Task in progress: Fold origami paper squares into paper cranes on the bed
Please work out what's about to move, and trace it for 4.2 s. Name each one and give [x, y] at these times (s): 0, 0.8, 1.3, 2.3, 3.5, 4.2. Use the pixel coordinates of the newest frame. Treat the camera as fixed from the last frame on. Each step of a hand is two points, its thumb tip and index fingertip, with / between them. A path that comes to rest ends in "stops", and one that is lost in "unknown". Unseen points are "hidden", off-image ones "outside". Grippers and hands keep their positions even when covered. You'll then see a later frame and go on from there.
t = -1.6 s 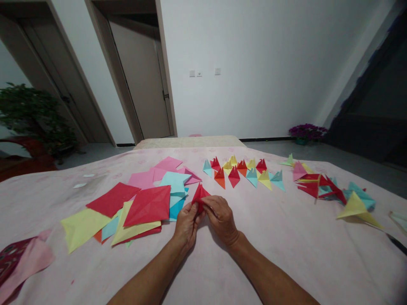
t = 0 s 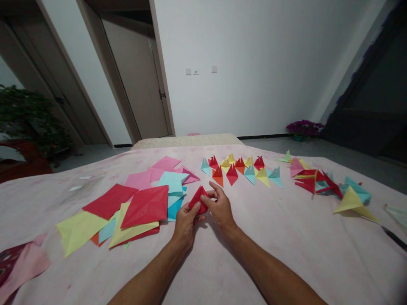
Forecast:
left hand: [201, 203]/[202, 198] [191, 196]/[193, 194] [191, 195]/[192, 194] [190, 195]/[193, 194] [200, 199]/[202, 199] [195, 199]/[197, 198]
right hand: [204, 196]/[210, 182] [200, 202]/[203, 188] [200, 205]/[199, 196] [202, 208]/[198, 195] [203, 201]/[201, 202] [202, 204]/[200, 201]

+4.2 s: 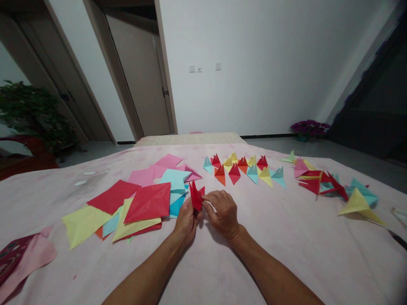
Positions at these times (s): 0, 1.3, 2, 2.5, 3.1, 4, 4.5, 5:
partly folded red origami paper: [196, 197] [197, 195] [199, 195] [198, 198] [199, 201] [207, 202] [204, 200] [206, 198]
left hand: [197, 197]/[199, 196] [197, 198]/[200, 197] [198, 198]/[201, 200] [202, 200]/[200, 196] [202, 201]/[202, 200] [207, 204]/[206, 210] [200, 197]/[201, 208] [204, 200]/[208, 207]
right hand: [204, 202]/[202, 199] [205, 199]/[202, 193] [206, 196]/[203, 191] [205, 198]/[203, 202] [203, 199]/[201, 200] [212, 190]/[211, 194] [209, 191]/[208, 200] [210, 191]/[209, 195]

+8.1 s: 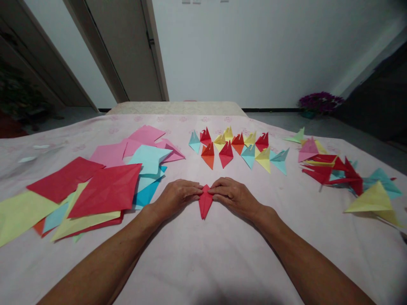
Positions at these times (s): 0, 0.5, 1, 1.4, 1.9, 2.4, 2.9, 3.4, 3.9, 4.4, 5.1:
left hand: [200, 198]/[206, 193] [201, 199]/[206, 193] [202, 191]/[204, 192] [202, 188]/[199, 189] [202, 188]/[202, 188] [202, 194]/[207, 187] [205, 194]/[205, 177] [204, 194]/[204, 176] [202, 194]/[203, 177] [202, 194]/[206, 178] [204, 193]/[208, 179]
right hand: [212, 196]/[207, 195] [212, 196]/[208, 196] [213, 192]/[213, 195] [214, 189]/[217, 191] [213, 189]/[213, 191] [215, 192]/[213, 194] [211, 191]/[210, 188] [211, 189]/[207, 181] [213, 183]/[207, 178] stops

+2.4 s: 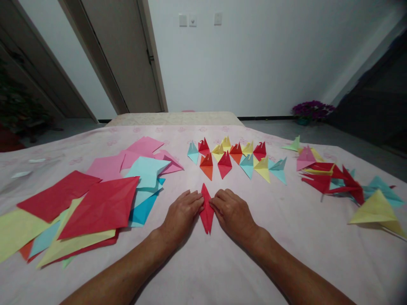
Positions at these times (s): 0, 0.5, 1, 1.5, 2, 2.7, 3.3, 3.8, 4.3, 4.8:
left hand: [202, 208]/[206, 200] [205, 207]/[204, 189] [203, 207]/[203, 188] [201, 207]/[202, 189] [202, 208]/[204, 190] [203, 207]/[207, 192] [204, 210]/[213, 197] [208, 212]/[219, 203] stops
right hand: [214, 205]/[212, 207] [210, 204]/[210, 200] [210, 202]/[206, 193] [212, 196]/[206, 190] [211, 194]/[206, 191] [211, 193]/[206, 189] [211, 192]/[206, 189] [210, 192]/[206, 189] [211, 192]/[203, 184] [212, 195]/[205, 188]

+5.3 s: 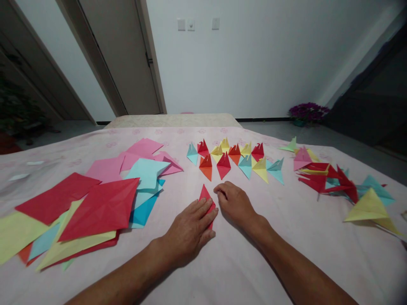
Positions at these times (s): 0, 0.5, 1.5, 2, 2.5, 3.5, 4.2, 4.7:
partly folded red origami paper: [207, 204] [206, 210] [199, 208] stops
left hand: [214, 233]/[220, 211] [201, 212]/[206, 208] [194, 201]/[196, 191] [198, 215]/[200, 202] [192, 200]/[189, 203] [192, 204]/[191, 194] [191, 204]/[195, 198] [191, 206]/[199, 198]
right hand: [221, 192]/[215, 193] [219, 203]/[215, 205] [210, 209]/[199, 202] [205, 203]/[200, 203] [204, 197]/[206, 200] [203, 198]/[199, 192] [202, 199]/[197, 193] [204, 197]/[198, 189]

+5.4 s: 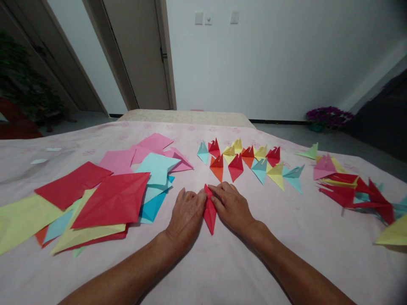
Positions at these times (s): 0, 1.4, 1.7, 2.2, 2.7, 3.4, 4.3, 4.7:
left hand: [202, 205]/[209, 193] [202, 207]/[211, 195] [203, 209]/[211, 196] [207, 211]/[215, 203] [205, 218]/[215, 204] [205, 223]/[217, 207] [206, 230]/[218, 215] [202, 238]/[220, 223]
right hand: [214, 197]/[208, 187] [214, 193]/[206, 189] [213, 195]/[206, 188] [213, 192]/[206, 189] [214, 190]/[206, 188] [204, 183]/[211, 185] [211, 198]/[216, 189] [217, 195]/[219, 196]

